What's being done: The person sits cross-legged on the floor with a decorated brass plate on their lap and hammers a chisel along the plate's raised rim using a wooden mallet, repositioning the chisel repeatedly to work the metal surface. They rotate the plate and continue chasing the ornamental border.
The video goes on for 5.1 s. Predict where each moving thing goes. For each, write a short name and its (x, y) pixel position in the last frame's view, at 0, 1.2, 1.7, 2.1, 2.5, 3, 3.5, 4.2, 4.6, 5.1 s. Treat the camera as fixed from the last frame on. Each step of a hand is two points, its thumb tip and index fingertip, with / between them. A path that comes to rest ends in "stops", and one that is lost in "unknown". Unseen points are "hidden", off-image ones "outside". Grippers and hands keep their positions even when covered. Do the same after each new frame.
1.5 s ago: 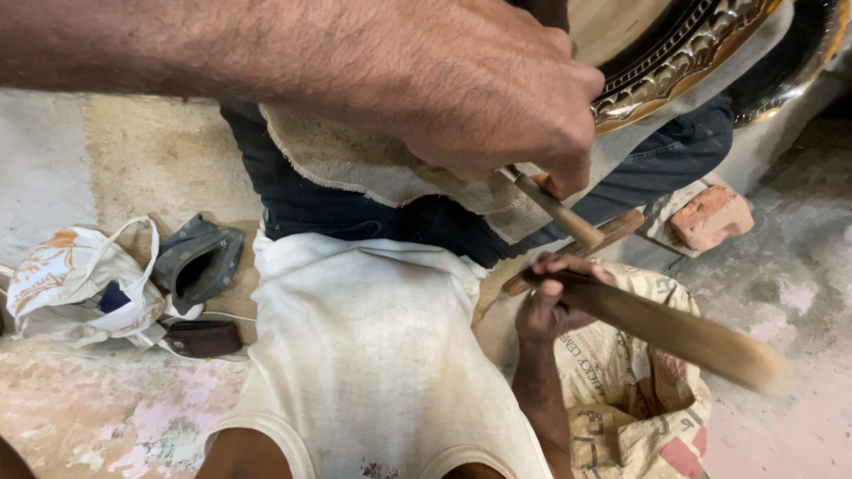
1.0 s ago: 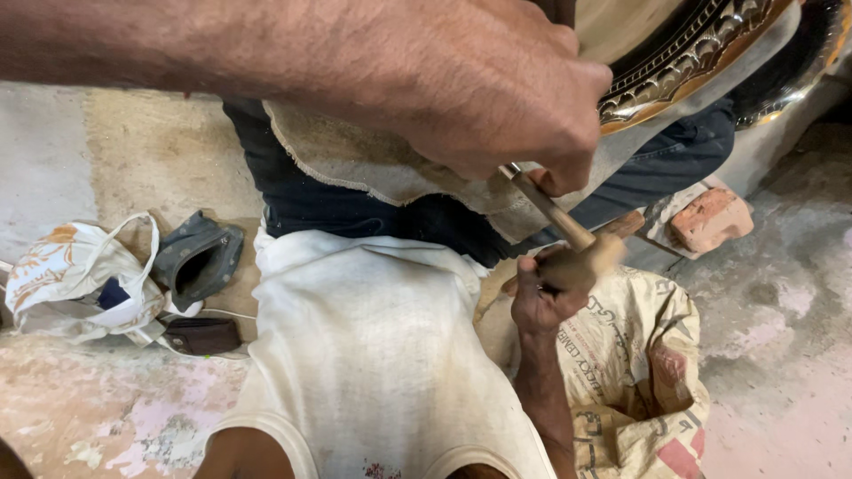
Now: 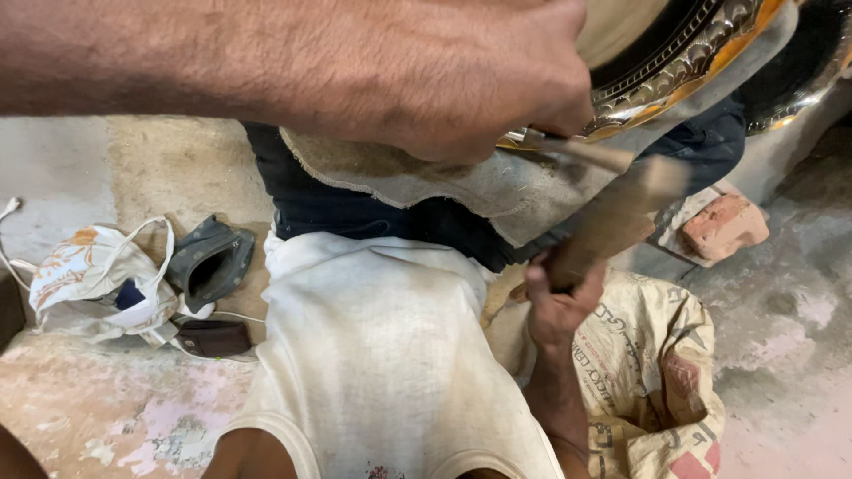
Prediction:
wooden mallet stick: (615, 220) (824, 79) outside (834, 323) (823, 358) (765, 330) (713, 268) (758, 209) (759, 192) (753, 231)
wooden-handled chisel: (570, 148) (649, 53) (646, 176) (625, 205) (616, 209) (608, 207) (602, 194) (607, 144) (605, 122) (591, 174)
large decorated brass plate: (639, 40) outside (648, 1) stops
left hand: (511, 115)/(480, 128) (549, 57)/(574, 32) (540, 99)/(547, 128) (507, 122)/(523, 145) (497, 128)/(521, 145) (488, 133)/(520, 147) (480, 128)/(519, 140) (530, 117)/(588, 126) (522, 100)/(593, 108) (471, 105)/(519, 119)
right hand: (545, 270)/(571, 246) (735, 61)/outside (731, 198)/(797, 189) (692, 237)/(729, 253) (683, 248)/(715, 263) (656, 244)/(684, 252) (635, 226)/(662, 231) (626, 202)/(650, 211) (633, 201)/(655, 194) (619, 214)/(642, 221)

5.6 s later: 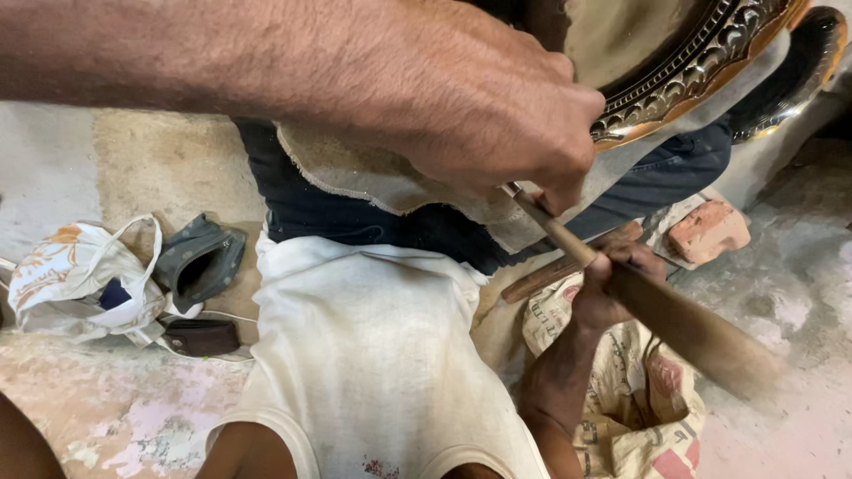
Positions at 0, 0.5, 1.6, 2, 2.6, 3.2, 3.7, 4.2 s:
wooden mallet stick: (686, 326) (653, 304) (623, 253) (610, 250) (782, 170) (833, 206) (783, 333) (673, 277)
wooden-handled chisel: (549, 224) (539, 226) (565, 168) (570, 154) outside (642, 181) (609, 226) (604, 222)
left hand: (524, 141)/(554, 152) (526, 148)/(545, 154) (483, 137)/(476, 135) (486, 132)/(469, 125) (640, 59)/(640, 26) (543, 133)/(647, 118) (479, 151)/(547, 150) (477, 155)/(529, 159)
right hand: (593, 245)/(616, 250) (555, 239)/(578, 244) (527, 263)/(549, 258) (522, 278)/(543, 261) (635, 190)/(696, 175) (713, 212)/(822, 187) (640, 271)/(703, 277) (640, 268)/(682, 269)

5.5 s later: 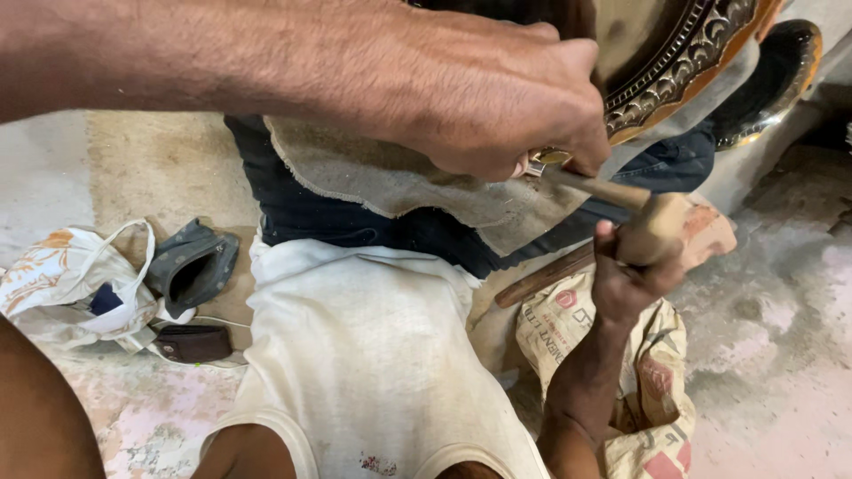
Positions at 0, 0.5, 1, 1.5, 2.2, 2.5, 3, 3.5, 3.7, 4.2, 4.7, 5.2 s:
wooden mallet stick: (652, 229) (729, 231) (727, 228) (618, 259) (598, 295) (591, 295) (558, 264) (603, 283) (615, 276) (565, 231) (585, 229) (752, 209)
wooden-handled chisel: (586, 184) (581, 166) (574, 163) (551, 203) (530, 215) (531, 209) (531, 205) (533, 189) (536, 177) (543, 156) (528, 138) (587, 23)
left hand: (472, 139)/(485, 164) (479, 130)/(477, 162) (462, 128)/(461, 156) (447, 139)/(454, 164) (452, 150)/(469, 168) (451, 150)/(471, 168) (450, 154)/(476, 167) (434, 152)/(468, 162) (425, 151)/(462, 160) (426, 128)/(471, 136) (463, 109)/(501, 120) (540, 59)/(604, 64)
right hand: (606, 227)/(646, 225) (609, 219)/(648, 208) (601, 222)/(635, 223) (574, 250)/(615, 249) (526, 272)/(565, 262) (517, 274)/(550, 261) (499, 278)/(538, 270) (490, 282)/(532, 267) (493, 284)/(531, 267) (490, 284)/(537, 259) (493, 278)/(530, 253) (576, 219)/(662, 198)

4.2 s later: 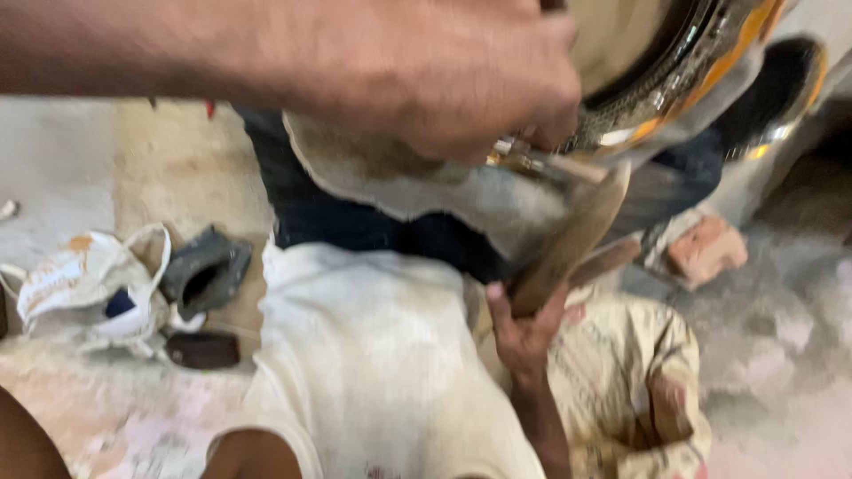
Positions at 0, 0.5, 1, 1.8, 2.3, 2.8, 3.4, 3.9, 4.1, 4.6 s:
wooden mallet stick: (572, 239) (592, 238) (755, 217) (836, 163) (700, 309) (764, 347) (768, 317) (745, 245) (740, 242) (643, 202)
wooden-handled chisel: (552, 162) (537, 147) (593, 39) (609, 199) (598, 222) (594, 218) (590, 210) (587, 181) (585, 177) (578, 154)
left hand: (442, 136)/(484, 144) (476, 119)/(512, 130) (550, 71)/(609, 76) (544, 172)/(619, 183) (551, 178)/(627, 214) (545, 179)/(609, 214) (533, 170)/(584, 201) (517, 146)/(585, 165) (508, 141)/(571, 160) (501, 129)/(569, 140)
right hand: (498, 291)/(545, 268) (502, 286)/(537, 262) (583, 226)/(667, 207) (682, 205)/(757, 194) (663, 245)/(701, 264) (638, 251)/(667, 259) (633, 243)/(651, 253) (614, 225)/(640, 227) (606, 220)/(629, 226) (597, 209)/(620, 211)

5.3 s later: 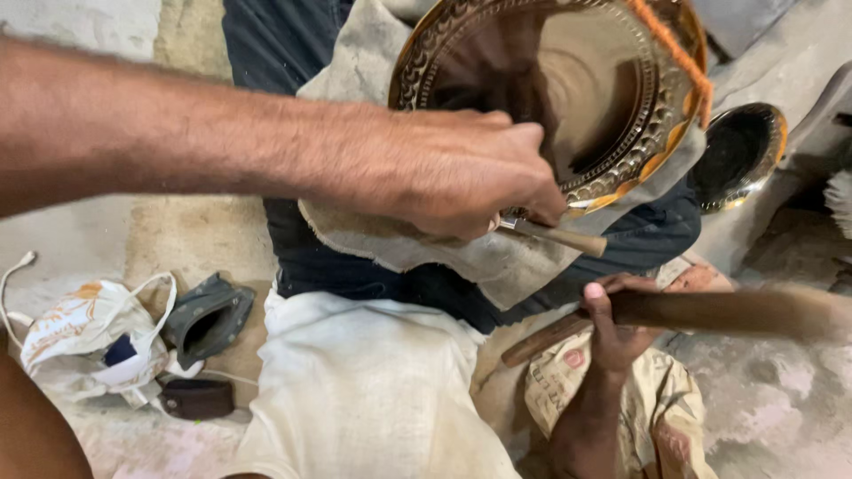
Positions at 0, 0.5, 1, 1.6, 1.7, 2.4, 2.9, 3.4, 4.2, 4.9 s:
wooden mallet stick: (726, 313) (574, 336) (580, 364) (547, 333) (600, 379) (608, 353) (545, 313) (539, 298) (664, 319) (729, 158)
wooden-handled chisel: (551, 234) (519, 279) (515, 283) (509, 277) (510, 277) (517, 253) (515, 235) (521, 220) hidden hidden
large decorated brass plate: (549, 82) (549, 82) (549, 82) (549, 82) (549, 82) (549, 82) (549, 82) (549, 82) (549, 82) (530, 122)
left hand: (482, 203)/(546, 219) (480, 236)/(527, 262) (480, 238)/(523, 259) (471, 237)/(514, 251) (470, 237)/(512, 250) (464, 235)/(505, 239) (456, 217)/(495, 215) (453, 205)/(490, 206) (515, 113)/(574, 114) outside
right hand: (584, 284)/(608, 284) (536, 324)/(585, 327) (518, 329)/(566, 325) (498, 332)/(540, 333) (499, 332)/(537, 331) (488, 348)/(551, 328) (479, 354)/(556, 340) (482, 353)/(550, 316) (554, 315)/(624, 307) (632, 170)/(744, 167)

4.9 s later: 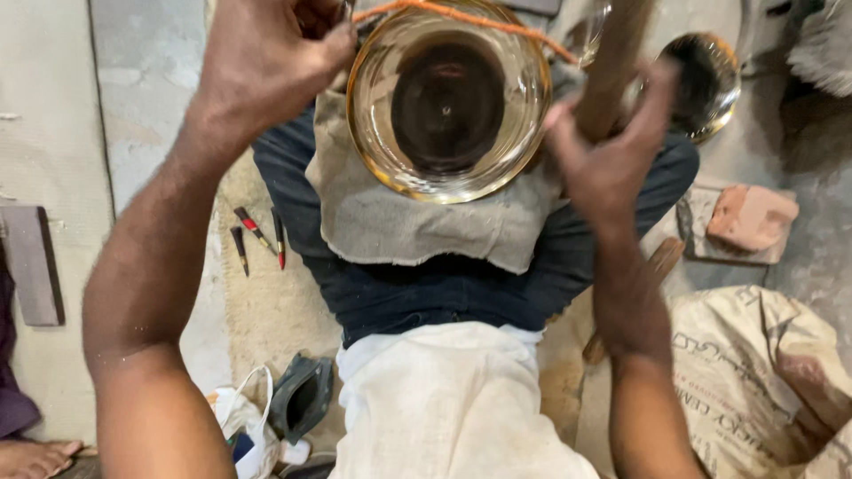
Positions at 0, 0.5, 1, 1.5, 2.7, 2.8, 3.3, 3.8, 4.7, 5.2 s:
wooden mallet stick: (615, 67) (690, 116) (676, 203) (716, 279) (682, 227) (607, 212) (663, 174) (636, 289) (625, 292) (573, 290)
wooden-handled chisel: hidden (541, 151) (537, 198) (541, 214) (523, 181) (519, 174) (509, 162) (498, 225) stops
large decorated brass plate: (447, 100) (459, 84) stops
left hand: (349, 24)/(336, 31) (490, 177)/(529, 143) (494, 200)/(542, 189) (495, 206)/(533, 199) (473, 187)/(520, 172) (470, 186)/(518, 164) (463, 174)/(508, 150) (461, 210)/(489, 213) (447, 199)/(482, 204) (447, 196)/(485, 199)
right hand: (560, 111)/(628, 66) (623, 150)/(660, 135) (634, 236)/(658, 230) (625, 249)/(656, 255) (587, 253)/(601, 251) (582, 249)/(599, 247) (580, 238)/(600, 240) (566, 276)/(595, 269) (560, 301)/(599, 276) (529, 310)/(550, 306)

